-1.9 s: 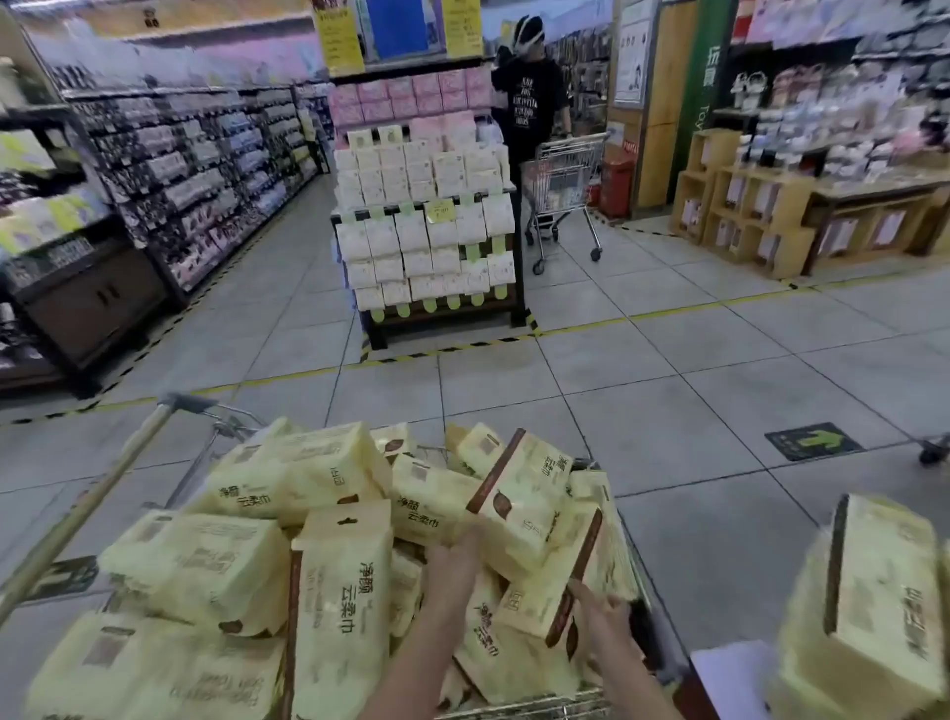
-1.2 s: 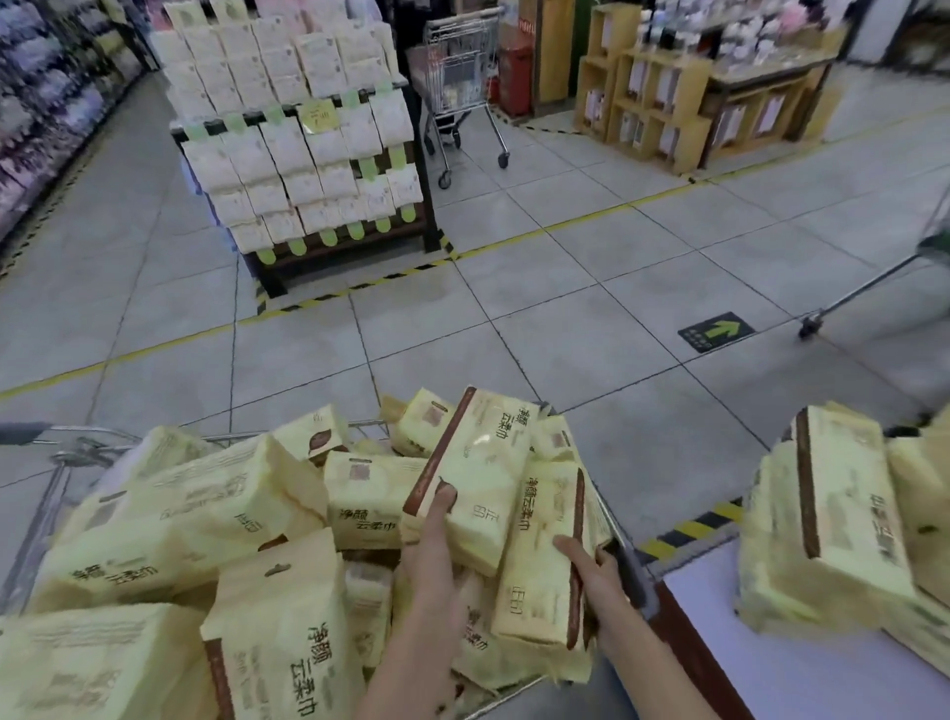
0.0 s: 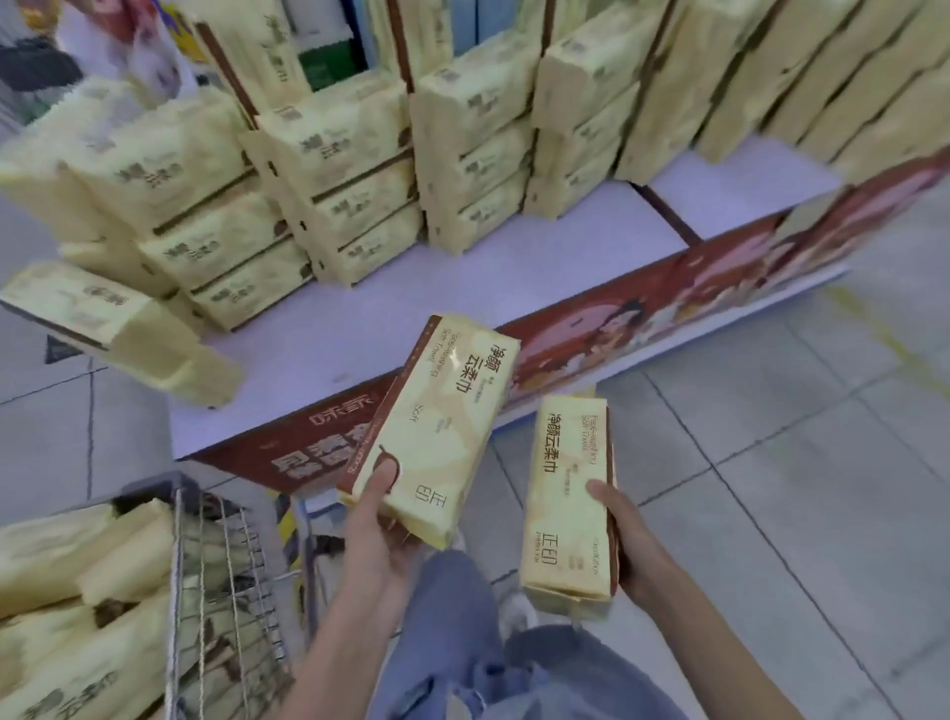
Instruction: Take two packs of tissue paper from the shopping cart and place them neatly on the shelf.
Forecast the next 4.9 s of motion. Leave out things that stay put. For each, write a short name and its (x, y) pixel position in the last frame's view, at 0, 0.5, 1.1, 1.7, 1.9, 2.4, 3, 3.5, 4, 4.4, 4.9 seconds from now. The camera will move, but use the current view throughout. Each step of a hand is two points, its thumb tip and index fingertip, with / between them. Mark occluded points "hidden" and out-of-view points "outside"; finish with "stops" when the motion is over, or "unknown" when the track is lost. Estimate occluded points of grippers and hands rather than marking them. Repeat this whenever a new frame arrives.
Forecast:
yellow tissue pack: (572, 502) (717, 463) (857, 368) outside outside outside (941, 48) (868, 100) (867, 103) (851, 77) (885, 62)
yellow tissue pack: (432, 425) (575, 393) (764, 270) (863, 207) (875, 173) (835, 152) (810, 172) (795, 184) (791, 192) (796, 179) (798, 174)
left hand: (397, 468)/(402, 461) (536, 404)/(538, 402) (727, 265)/(716, 267) (837, 204)/(830, 212) (851, 174)/(846, 178) (841, 147)/(812, 162) (834, 183)/(814, 190) (815, 194)/(804, 201) (819, 196)/(794, 215) (820, 187)/(801, 201) (819, 186)/(806, 194)
right hand: (583, 487)/(566, 484) (716, 479)/(690, 476) (826, 430)/(799, 429) outside/(944, 276) outside/(943, 239) (920, 172)/(888, 207) (860, 141)/(834, 110) (806, 172)/(773, 154) (808, 170)/(775, 171) (796, 156)/(772, 115) (824, 133)/(840, 110)

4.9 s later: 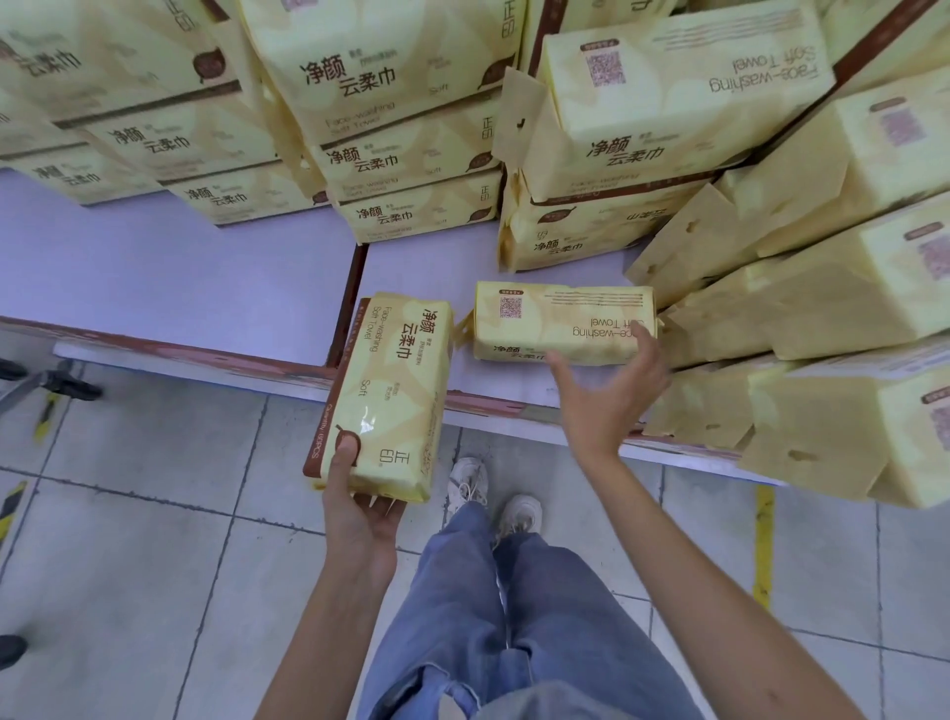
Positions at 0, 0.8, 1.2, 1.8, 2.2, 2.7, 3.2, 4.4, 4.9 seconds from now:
yellow tissue pack: (563, 322) (587, 280) (591, 292) stops
yellow tissue pack: (384, 395) (391, 389) (400, 382) (482, 372) (506, 370) (496, 323) (571, 269) (608, 251) (579, 231)
left hand: (354, 439)/(360, 433) (358, 430)/(364, 420) (374, 442)/(380, 427) (342, 375)/(380, 372) (432, 368)/(438, 360) (444, 357)/(432, 318) (519, 317)/(496, 271) (556, 301)/(505, 248) (469, 491)/(451, 467)
right hand: (547, 352)/(627, 329) (567, 257)/(571, 282) (528, 320)/(532, 340) (478, 393)/(492, 330) (500, 403)/(479, 320) (599, 290)/(622, 294) (670, 217)/(683, 228) (652, 253)/(699, 260) (554, 458)/(556, 431)

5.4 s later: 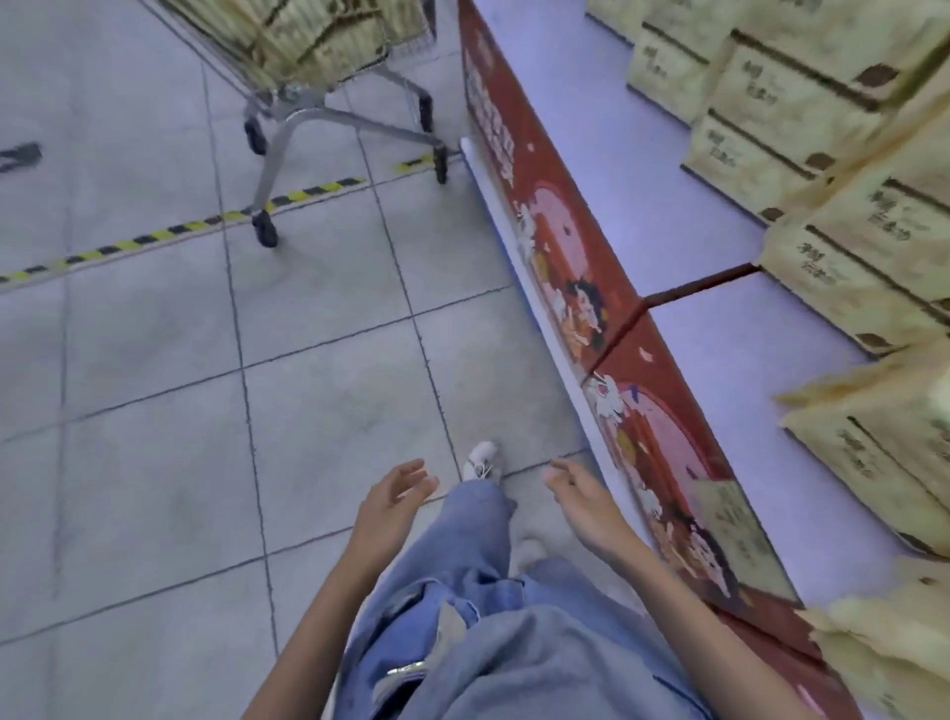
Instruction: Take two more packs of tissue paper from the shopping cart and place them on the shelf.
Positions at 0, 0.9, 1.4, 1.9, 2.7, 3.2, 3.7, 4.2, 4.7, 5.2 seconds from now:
left hand: (432, 480)/(426, 464) (354, 153)/(355, 161) (308, 94)/(311, 99) outside outside outside outside outside outside outside
right hand: (543, 469)/(544, 460) (436, 179)/(431, 174) (378, 33)/(376, 42) outside outside outside outside outside outside outside

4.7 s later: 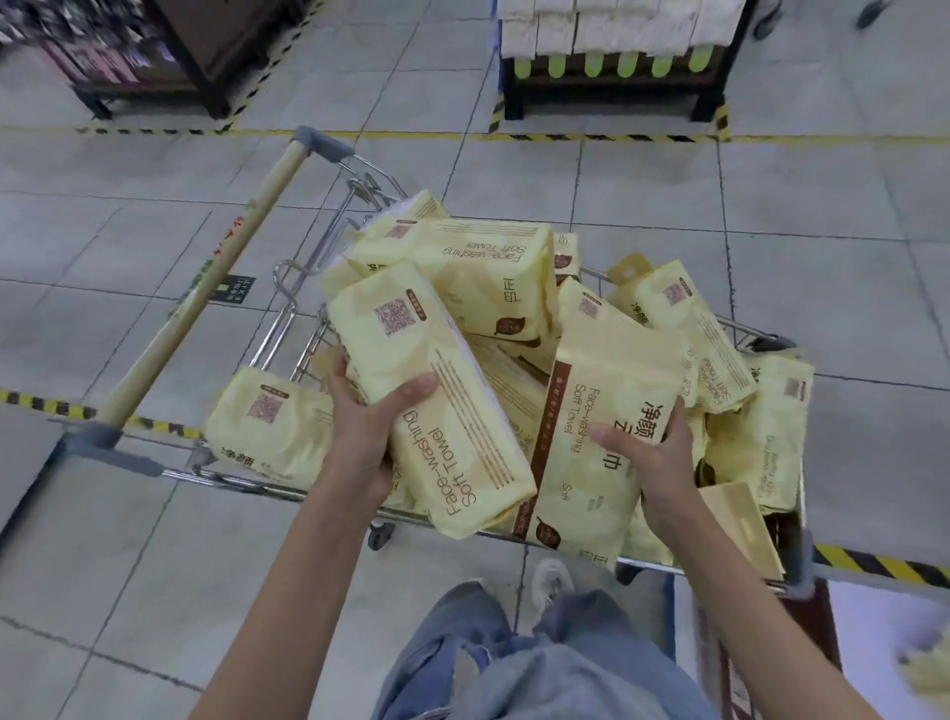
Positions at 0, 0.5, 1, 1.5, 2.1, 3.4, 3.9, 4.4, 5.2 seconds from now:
yellow tissue pack: (604, 438) (603, 518) outside outside outside hidden hidden hidden hidden
yellow tissue pack: (430, 398) (410, 444) (489, 687) outside outside hidden hidden hidden hidden
left hand: (430, 383)/(369, 343) (403, 447)/(384, 353) outside/(543, 525) outside unknown
right hand: (586, 440)/(628, 382) (541, 512)/(638, 484) outside outside unknown

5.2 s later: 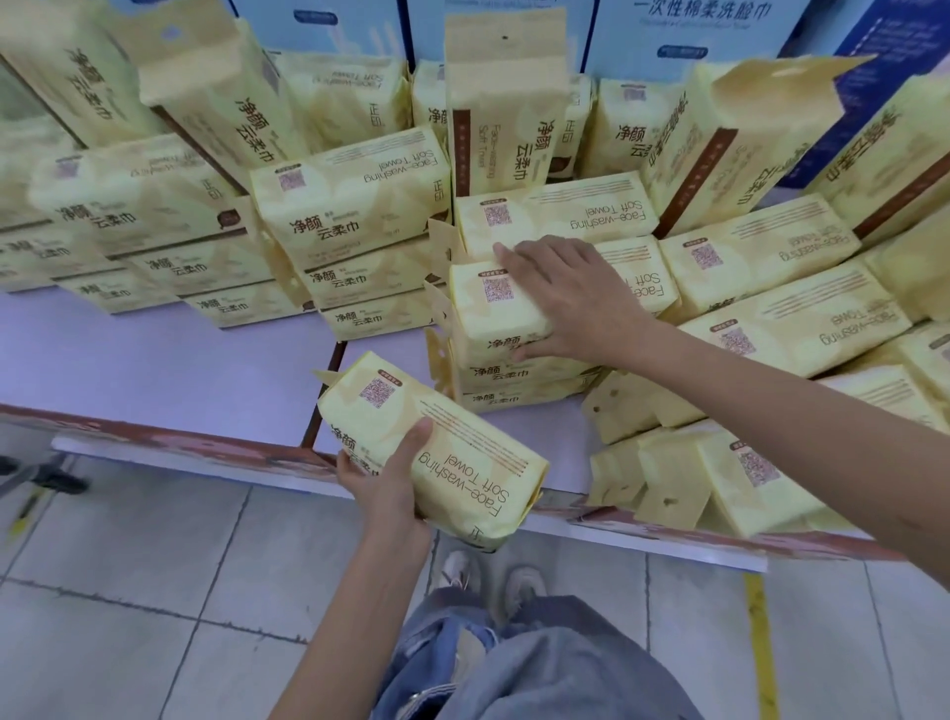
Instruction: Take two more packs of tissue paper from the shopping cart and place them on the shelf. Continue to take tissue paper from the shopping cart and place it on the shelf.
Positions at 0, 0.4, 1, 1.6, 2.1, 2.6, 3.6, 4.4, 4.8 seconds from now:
yellow tissue pack: (432, 448) (432, 449) (439, 446) (496, 431) (537, 424) (537, 427) hidden hidden hidden
left hand: (429, 424)/(361, 430) (430, 425)/(362, 433) (434, 425)/(367, 460) (446, 434)/(433, 435) (492, 437)/(474, 450) (474, 469)/(448, 458) outside outside outside
right hand: (512, 359)/(508, 243) (505, 350)/(530, 209) (494, 439)/(519, 438) (542, 442)/(550, 429) (576, 420)/(568, 431) (525, 469)/(521, 470) outside/(305, 710) (7, 682)/(15, 653) outside

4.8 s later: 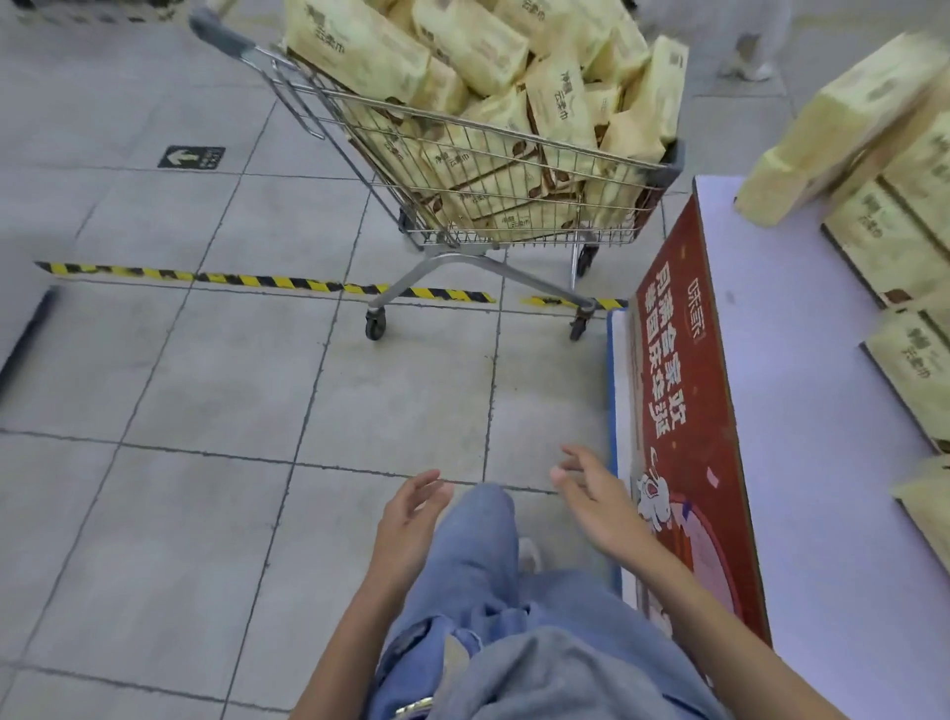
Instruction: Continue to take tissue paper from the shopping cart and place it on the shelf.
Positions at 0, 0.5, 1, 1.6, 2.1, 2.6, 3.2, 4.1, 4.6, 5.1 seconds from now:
yellow tissue pack: hidden outside outside outside outside outside outside (501, 112) (445, 274) (455, 419)
yellow tissue pack: (546, 22) (546, 22) (546, 22) (557, 22) (553, 33) outside outside (546, 214) (391, 411) (358, 590)
left hand: (446, 485)/(447, 472) (472, 226)/(472, 223) (491, 20)/(491, 13) outside outside outside outside (509, 44)/(547, 53) (431, 264)/(531, 222) (437, 432)/(556, 409)
right hand: (552, 467)/(556, 440) (549, 249)/(555, 243) (556, 60)/(557, 57) outside (522, 18)/outside outside outside (540, 124)/(608, 167) (399, 357)/(410, 432) (363, 568)/(341, 689)

